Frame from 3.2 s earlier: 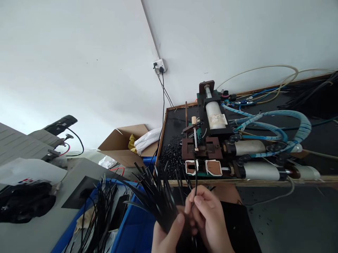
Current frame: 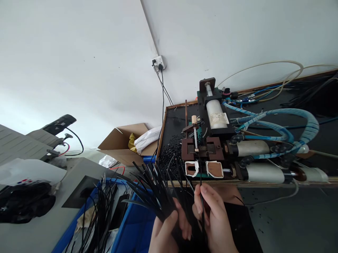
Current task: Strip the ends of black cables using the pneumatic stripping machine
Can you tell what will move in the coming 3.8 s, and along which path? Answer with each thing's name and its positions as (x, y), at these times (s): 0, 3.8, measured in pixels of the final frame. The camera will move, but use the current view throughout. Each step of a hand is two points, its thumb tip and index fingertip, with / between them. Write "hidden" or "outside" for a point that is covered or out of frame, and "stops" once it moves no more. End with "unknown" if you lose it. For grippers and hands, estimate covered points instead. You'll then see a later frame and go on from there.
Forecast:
right hand: (201, 186)/(195, 195) (194, 191)/(188, 199)

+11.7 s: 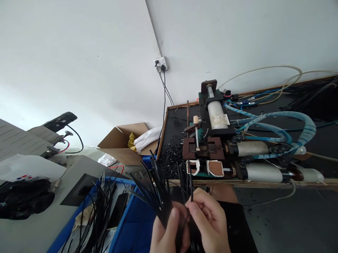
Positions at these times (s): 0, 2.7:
left hand: (178, 205)/(186, 214) (173, 208)/(181, 227)
right hand: (191, 200)/(190, 215) (204, 188)/(204, 208)

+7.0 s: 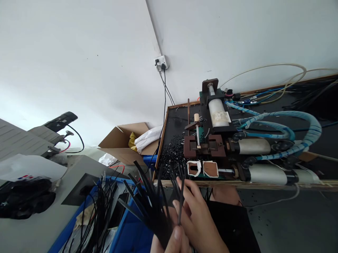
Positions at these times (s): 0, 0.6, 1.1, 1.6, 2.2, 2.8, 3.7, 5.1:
bundle of black cables: hidden hidden (153, 193) (154, 190) (153, 188) (132, 212) (114, 237) (155, 192)
single black cable: hidden (185, 201) (203, 192) (203, 190) (202, 192) (201, 199) hidden hidden
right hand: (177, 201)/(172, 184) (180, 199)/(173, 197) (201, 188)/(194, 204) (204, 181)/(191, 187) (201, 180)/(200, 193) (202, 182)/(197, 198) (183, 221)/(190, 231) unknown

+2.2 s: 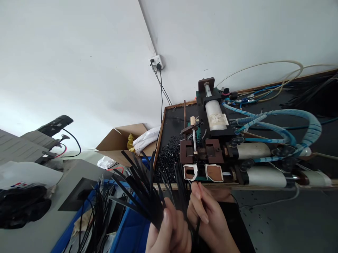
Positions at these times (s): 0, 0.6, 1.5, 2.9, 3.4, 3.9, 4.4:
bundle of black cables: (148, 195) (125, 223) (106, 252) (152, 197) (172, 201) (158, 188) (156, 191)
single black cable: (200, 198) (198, 206) hidden hidden hidden hidden hidden
single black cable: hidden hidden hidden hidden (186, 200) (204, 196) (204, 188)
left hand: (165, 208)/(174, 232) (146, 227)/(157, 248) outside (154, 213)/(169, 211) (183, 217)/(191, 214) (170, 199)/(175, 211) (168, 204)/(174, 216)
right hand: (199, 184)/(197, 199) (199, 187)/(195, 203) (180, 230)/(187, 241) unknown

